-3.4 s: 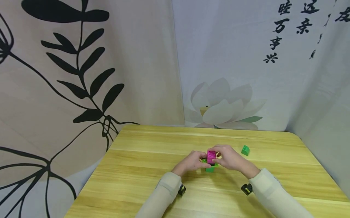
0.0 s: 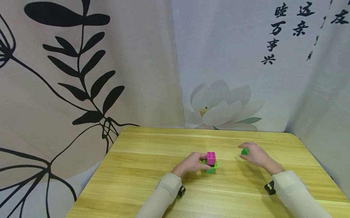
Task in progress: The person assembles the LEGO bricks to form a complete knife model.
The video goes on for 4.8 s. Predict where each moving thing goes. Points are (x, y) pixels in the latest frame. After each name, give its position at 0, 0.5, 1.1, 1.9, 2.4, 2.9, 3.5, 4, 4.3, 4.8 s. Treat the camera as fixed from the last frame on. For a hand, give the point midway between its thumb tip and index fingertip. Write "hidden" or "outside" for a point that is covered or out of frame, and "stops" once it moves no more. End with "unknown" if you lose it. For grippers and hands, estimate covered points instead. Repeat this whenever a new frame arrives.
green curved brick: (245, 151) (245, 151) (245, 151) (240, 152) (234, 150) (227, 149) (220, 149) (213, 150) (211, 152) (211, 152)
right hand: (236, 151) (240, 150) (241, 150) (236, 151) (229, 150) (223, 149) (216, 149) (210, 150) (208, 151) (207, 152)

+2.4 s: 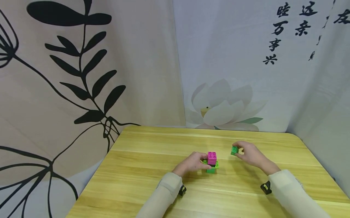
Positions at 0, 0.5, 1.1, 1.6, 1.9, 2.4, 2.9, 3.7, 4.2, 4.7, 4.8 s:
green curved brick: (235, 150) (228, 149) (221, 149) (214, 150) (213, 152) stops
right hand: (230, 150) (224, 149) (217, 148) (211, 150) (209, 151) (208, 152) stops

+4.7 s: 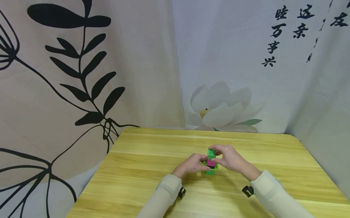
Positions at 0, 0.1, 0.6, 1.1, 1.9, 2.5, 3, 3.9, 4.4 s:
magenta square brick: (211, 162) (211, 162) (211, 162) (211, 162) (211, 162) (211, 162) (211, 158) (209, 151) (209, 152)
green curved brick: (212, 154) (212, 154) (211, 154) (211, 154) (211, 155) (211, 155) (211, 149) (209, 143) (209, 145)
left hand: (208, 167) (208, 167) (208, 167) (208, 167) (208, 167) (207, 167) (207, 162) (206, 157) (206, 160)

